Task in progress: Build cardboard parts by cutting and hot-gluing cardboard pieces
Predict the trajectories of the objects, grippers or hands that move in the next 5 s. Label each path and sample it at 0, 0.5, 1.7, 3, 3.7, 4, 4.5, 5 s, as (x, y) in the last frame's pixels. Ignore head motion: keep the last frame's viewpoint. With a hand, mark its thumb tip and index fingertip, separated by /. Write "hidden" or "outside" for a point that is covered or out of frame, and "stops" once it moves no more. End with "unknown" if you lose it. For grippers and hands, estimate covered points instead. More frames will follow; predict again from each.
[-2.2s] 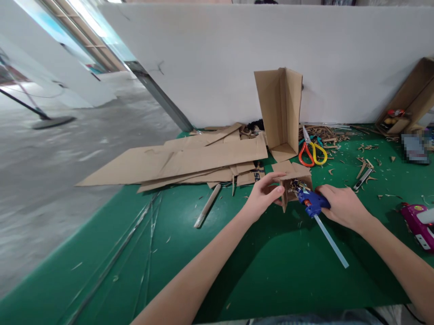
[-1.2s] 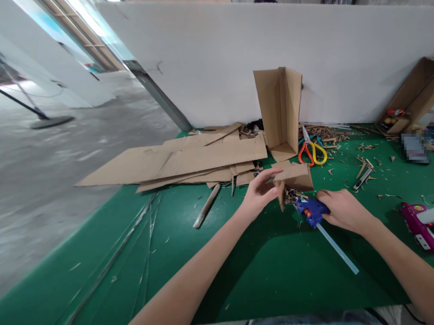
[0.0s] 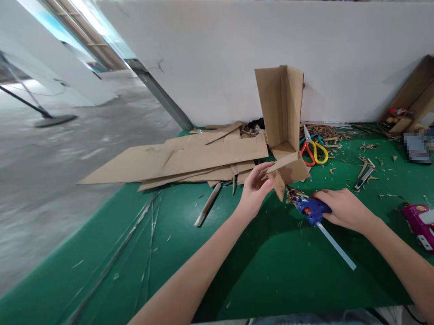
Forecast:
blue hot glue gun: (312, 209) (313, 209) (313, 202) (314, 205) (314, 203) (314, 202) (321, 197) (328, 172)
small glued cardboard assembly: (287, 173) (287, 173) (297, 183) (296, 188) (296, 187) (296, 188) (285, 167) (294, 173)
left hand: (272, 181)/(273, 165) (272, 179)/(273, 166) (287, 192)/(289, 176) (286, 185)/(289, 179) (287, 188)/(290, 179) (286, 188)/(290, 178) (276, 177)/(266, 160) (291, 194)/(275, 162)
right hand: (323, 210)/(315, 201) (322, 209)/(313, 201) (323, 205)/(315, 193) (324, 206)/(315, 196) (324, 205)/(317, 196) (325, 205)/(319, 198) (331, 198)/(321, 186) (334, 178)/(334, 165)

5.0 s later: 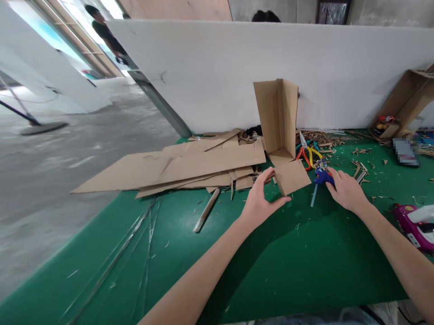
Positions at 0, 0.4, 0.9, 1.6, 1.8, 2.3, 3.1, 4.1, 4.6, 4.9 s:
blue hot glue gun: (323, 176) (322, 177) (321, 175) (323, 177) (323, 177) (323, 177) (328, 170) (337, 173) stops
small glued cardboard assembly: (290, 178) (289, 180) (287, 185) (280, 175) (276, 169) (278, 171) (278, 173) (287, 178) (282, 172) (274, 167)
scissors with orange and yellow handles: (307, 151) (307, 151) (307, 151) (307, 151) (307, 151) (307, 151) (307, 151) (303, 147) (313, 145) (322, 161)
left hand: (288, 198)/(272, 167) (277, 186)/(275, 172) (272, 177)/(274, 176) (267, 173)/(266, 173) (260, 170)/(262, 171) (262, 173)/(264, 169) (264, 175)/(259, 166) (279, 191)/(278, 173) (271, 183)/(266, 165) (263, 177)/(260, 165)
right hand: (329, 182)/(328, 169) (326, 181)/(326, 169) (328, 177)/(327, 167) (308, 199)/(312, 203) (304, 206)/(316, 212) (307, 193)/(304, 181) (338, 178)/(332, 164) (308, 163)/(310, 146) (311, 156)/(323, 137) (315, 170)/(316, 163)

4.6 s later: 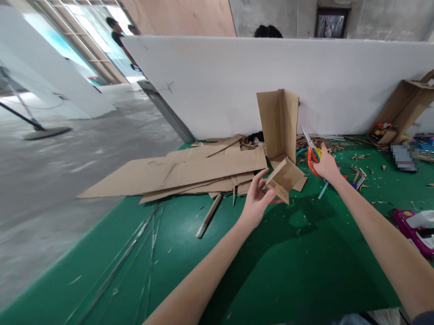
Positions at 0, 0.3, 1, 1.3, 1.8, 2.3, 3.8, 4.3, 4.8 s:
small glued cardboard assembly: (284, 178) (276, 173) (275, 174) (277, 176) (278, 176) (278, 177) (279, 178) stops
scissors with orange and yellow handles: (313, 152) (322, 167) (322, 189) (322, 189) (321, 189) (321, 189) (320, 191) stops
left hand: (274, 189)/(269, 171) (267, 182)/(263, 171) (261, 184)/(261, 170) stops
right hand: (311, 162)/(324, 143) (316, 176)/(317, 169) (320, 202)/(316, 180) (320, 203)/(316, 180) (319, 203)/(315, 180) (319, 201)/(315, 181) (316, 201)/(314, 188) (315, 204)/(313, 191) (314, 202)/(314, 194)

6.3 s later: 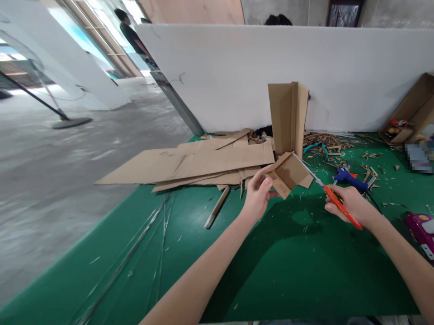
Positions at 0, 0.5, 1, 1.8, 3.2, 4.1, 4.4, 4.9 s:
small glued cardboard assembly: (288, 174) (290, 176) (293, 176) (278, 165) (286, 171) (285, 170) (284, 171) (272, 165)
scissors with orange and yellow handles: (329, 190) (329, 190) (330, 192) (334, 185) (334, 189) (341, 180) (340, 181) (341, 169)
left hand: (270, 178)/(274, 167) (273, 179)/(276, 169) (273, 180)/(276, 169) (266, 176)/(265, 161) (270, 179)/(273, 168) (273, 178)/(272, 163) (272, 178)/(270, 163) (259, 170)/(258, 164)
right hand: (323, 205)/(322, 194) (322, 202)/(323, 196) (321, 198)/(325, 193) (327, 199)/(327, 182) (325, 196)/(329, 189) (332, 183)/(335, 191) (328, 190)/(330, 186) (330, 165)/(332, 177)

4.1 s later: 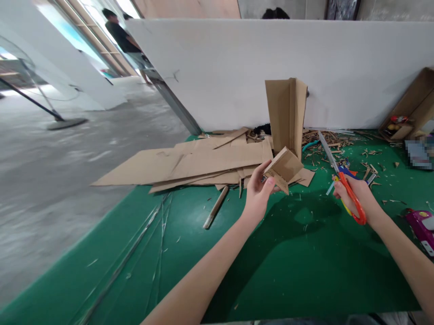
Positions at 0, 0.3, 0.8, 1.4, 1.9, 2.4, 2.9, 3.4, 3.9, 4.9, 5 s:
small glued cardboard assembly: (283, 169) (283, 170) (271, 164) (277, 165) (279, 167) (278, 166) (282, 169) (297, 181) (279, 168) (296, 193) (297, 193)
scissors with orange and yellow handles: (341, 178) (340, 179) (342, 167) (316, 153) stops
small square cardboard piece: (291, 177) (291, 177) (291, 177) (291, 177) (291, 177) (290, 179) (310, 156) (332, 167) (305, 172) (311, 179) (311, 179)
left hand: (272, 177)/(270, 162) (271, 177)/(269, 161) (258, 169)/(256, 163) (264, 171)/(260, 163) (266, 172)/(261, 163) (264, 172)/(260, 162) (269, 175)/(264, 162) (284, 184)/(285, 172) (266, 170)/(272, 167) (299, 206)/(295, 178) (299, 207)/(296, 178)
right hand: (332, 181)/(335, 189) (328, 189)/(330, 185) (330, 163)/(332, 176) (315, 159)/(318, 154) (298, 191)/(295, 175) (283, 186)/(285, 182) (311, 160)/(313, 152) (328, 171)/(333, 168) (302, 175)/(300, 164) (315, 191)/(314, 174) (316, 192)/(314, 175)

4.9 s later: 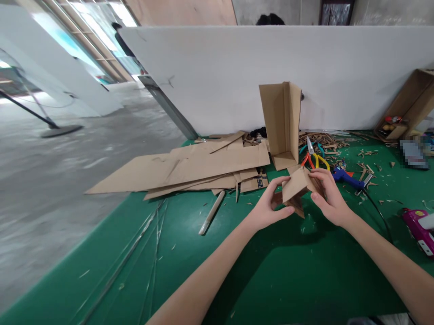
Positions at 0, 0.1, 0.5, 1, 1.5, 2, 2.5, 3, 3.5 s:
small glued cardboard assembly: (292, 196) (292, 196) (295, 199) (293, 199) (295, 202) (304, 218) stops
small square cardboard piece: (300, 183) (301, 183) (304, 185) (306, 197) (307, 203) stops
left hand: (294, 209)/(290, 181) (294, 211)/(292, 182) (296, 215)/(295, 183) (296, 211)/(294, 184) (294, 216)/(297, 185) (296, 219)/(299, 186) (296, 220)/(299, 186) (300, 222)/(300, 187) (301, 222)/(299, 186)
right hand: (310, 194)/(309, 177) (311, 194)/(309, 177) (312, 194)/(307, 181) (301, 213)/(300, 192) (302, 218)/(299, 196) (310, 204)/(297, 193) (312, 196)/(302, 196) stops

